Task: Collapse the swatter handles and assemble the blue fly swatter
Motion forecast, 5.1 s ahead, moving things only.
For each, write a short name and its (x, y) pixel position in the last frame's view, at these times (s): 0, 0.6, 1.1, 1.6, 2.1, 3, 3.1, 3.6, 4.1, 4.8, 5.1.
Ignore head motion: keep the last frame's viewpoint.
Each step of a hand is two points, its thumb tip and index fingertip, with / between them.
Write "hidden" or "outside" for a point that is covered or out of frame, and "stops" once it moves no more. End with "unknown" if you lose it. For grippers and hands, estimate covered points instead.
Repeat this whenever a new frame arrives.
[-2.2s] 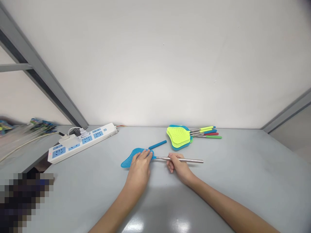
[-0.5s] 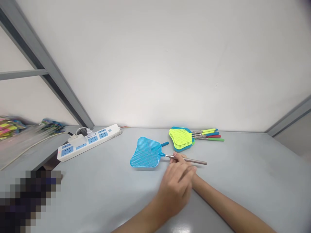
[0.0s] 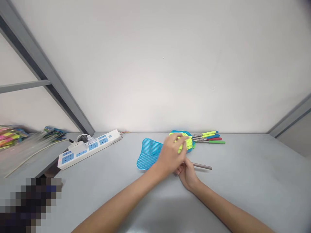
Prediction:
blue fly swatter with telescopic metal rod: (156, 155) (166, 165) (165, 168) (163, 164) (141, 146) (145, 150) (146, 151) (146, 152) (145, 151) (144, 156) (150, 160)
blue handle grip sleeve: (161, 150) (161, 150) (161, 150) (161, 150) (161, 150) (172, 168) (173, 164) (192, 157) (199, 154) (198, 159) (192, 165)
left hand: (186, 144)/(191, 139) (158, 160)/(161, 159) (156, 162)/(159, 162) (153, 160)/(156, 158) (132, 146)/(135, 142) (135, 149)/(138, 145) (136, 150)/(138, 146) (136, 150)/(139, 147) (135, 150)/(137, 147) (135, 152)/(136, 149) (140, 156)/(143, 155)
right hand: (179, 154)/(177, 162) (182, 156)/(183, 171) (180, 158)/(182, 174) (179, 155)/(178, 172) (170, 158)/(165, 158) (168, 169)/(164, 168) (171, 168)/(167, 163) (190, 154)/(186, 151) (199, 151)/(195, 150) (197, 156)/(192, 157) (191, 162)/(187, 165)

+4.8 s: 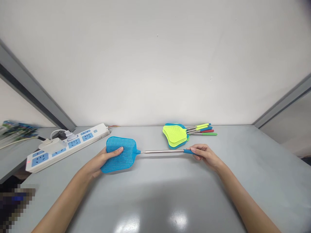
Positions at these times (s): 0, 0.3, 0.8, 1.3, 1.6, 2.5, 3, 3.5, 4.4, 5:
blue fly swatter with telescopic metal rod: (136, 152) (142, 157) (147, 158) (149, 158) (149, 159) (153, 162) (154, 164) (154, 164) (153, 161) (153, 160)
blue handle grip sleeve: (193, 152) (187, 159) (189, 157) (189, 158) (189, 159) (189, 162) (188, 163) (189, 162) stops
left hand: (125, 149)/(127, 145) (131, 153)/(135, 151) (137, 155)/(139, 151) (137, 155)/(140, 151) (139, 155)/(142, 152) (143, 158)/(144, 156) (145, 160)/(145, 156) (144, 159)/(145, 156) (144, 156)/(146, 155) (143, 155)/(145, 153)
right hand: (192, 149)/(187, 151) (186, 156)/(182, 159) (186, 154)/(185, 158) (187, 154)/(184, 157) (187, 157)/(182, 159) (185, 159)/(181, 162) (184, 160)/(181, 163) (184, 159)/(181, 161) (187, 151)/(183, 158) (188, 148)/(184, 155)

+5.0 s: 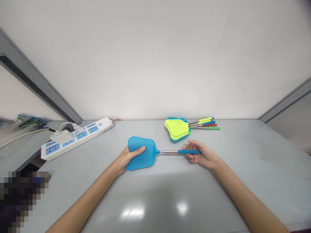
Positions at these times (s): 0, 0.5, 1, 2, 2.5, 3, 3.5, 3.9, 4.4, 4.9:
blue fly swatter with telescopic metal rod: (155, 151) (155, 151) (155, 151) (155, 152) (155, 152) (155, 152) (155, 152) (158, 149) (158, 150) (169, 161)
blue handle grip sleeve: (189, 152) (189, 151) (189, 152) (189, 152) (189, 152) (189, 152) (189, 152) (196, 145) (196, 143) (210, 158)
left hand: (146, 147)/(148, 145) (146, 147)/(148, 145) (146, 147)/(148, 145) (140, 144)/(148, 144) (140, 144)/(148, 145) (139, 143)/(148, 144) (138, 142)/(148, 143) (144, 147)/(152, 144) (146, 149)/(152, 145) (156, 157)/(162, 154)
right hand: (189, 141)/(184, 148) (190, 141)/(184, 148) (189, 141)/(184, 148) (189, 141)/(184, 148) (189, 141)/(184, 148) (190, 141)/(184, 148) (189, 141)/(184, 149) (200, 135)/(188, 143) (192, 141)/(181, 143) (173, 159)/(170, 162)

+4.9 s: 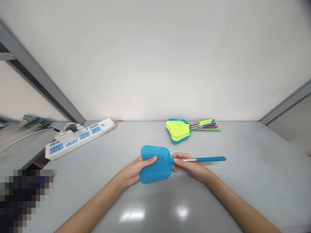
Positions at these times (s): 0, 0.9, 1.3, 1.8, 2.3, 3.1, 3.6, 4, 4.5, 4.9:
blue fly swatter with telescopic metal rod: (170, 161) (175, 151) (165, 161) (157, 177) (157, 172) (154, 163) (150, 159) (147, 155) (144, 153) (143, 153)
blue handle grip sleeve: (211, 159) (209, 153) (203, 160) (197, 163) (201, 161) (202, 163) (204, 160) (208, 156) (211, 153) (211, 152)
left hand: (157, 157)/(164, 154) (151, 148)/(152, 145) (165, 172)/(170, 161) (165, 174)/(166, 182) (163, 170)/(161, 178) (161, 165)/(165, 169) (155, 161)/(161, 164) (150, 157)/(157, 160) (147, 155)/(153, 158) (146, 154)/(152, 158)
right hand: (174, 159)/(171, 163) (183, 147)/(187, 158) (171, 156)/(174, 170) (165, 169)/(170, 182) (169, 164)/(177, 176) (169, 159)/(174, 171) (172, 156)/(181, 166) (177, 152)/(185, 162) (181, 150)/(189, 159) (182, 149)/(190, 159)

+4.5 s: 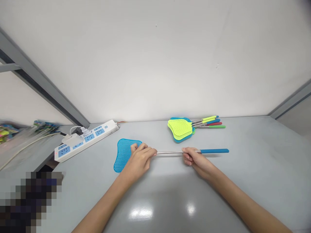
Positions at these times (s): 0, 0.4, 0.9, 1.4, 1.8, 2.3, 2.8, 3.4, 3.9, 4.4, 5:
blue fly swatter with telescopic metal rod: (146, 153) (145, 153) (145, 153) (126, 166) (123, 164) (119, 161) (116, 156) (124, 154) (115, 163) (112, 158) (108, 154)
blue handle grip sleeve: (214, 151) (215, 150) (213, 154) (206, 161) (208, 159) (211, 155) (214, 151) (214, 150) (210, 154) (215, 152) (218, 150)
left hand: (149, 155)/(156, 158) (148, 154)/(155, 158) (150, 156)/(159, 154) (167, 165)/(166, 169) (166, 165)/(164, 167) (161, 160)/(158, 162) (155, 156)/(154, 158) (155, 158)/(165, 150) (164, 160)/(161, 160) (161, 157)/(155, 161) (154, 154)/(149, 158)
right hand: (183, 149)/(191, 158) (184, 148)/(192, 158) (181, 149)/(188, 161) (173, 159)/(184, 171) (175, 157)/(187, 169) (180, 153)/(190, 164) (185, 148)/(195, 160) (183, 147)/(189, 159) (179, 152)/(182, 166) (183, 151)/(190, 163) (186, 148)/(196, 159)

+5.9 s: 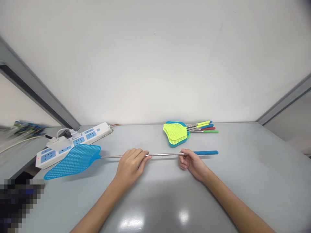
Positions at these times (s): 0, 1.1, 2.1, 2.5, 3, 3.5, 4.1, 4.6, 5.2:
blue fly swatter with telescopic metal rod: (99, 157) (87, 160) (87, 150) (84, 150) (88, 152) (82, 153) (63, 155) (62, 156) (55, 157)
blue handle grip sleeve: (206, 153) (200, 166) (203, 170) (205, 171) (207, 170) (207, 176) (211, 169) (211, 165) (214, 156)
left hand: (148, 157)/(149, 157) (161, 167)/(167, 165) (159, 166)/(165, 167) (158, 166)/(162, 169) (158, 165)/(161, 168) (165, 169)/(158, 176) (157, 166)/(147, 169) (154, 164)/(145, 168) (146, 158)/(138, 163)
right hand: (183, 149)/(185, 162) (171, 162)/(171, 175) (171, 164)/(179, 176) (172, 165)/(179, 176) (172, 164)/(180, 178) (170, 168)/(179, 180) (176, 163)/(186, 175) (178, 161)/(188, 172) (184, 155)/(194, 165)

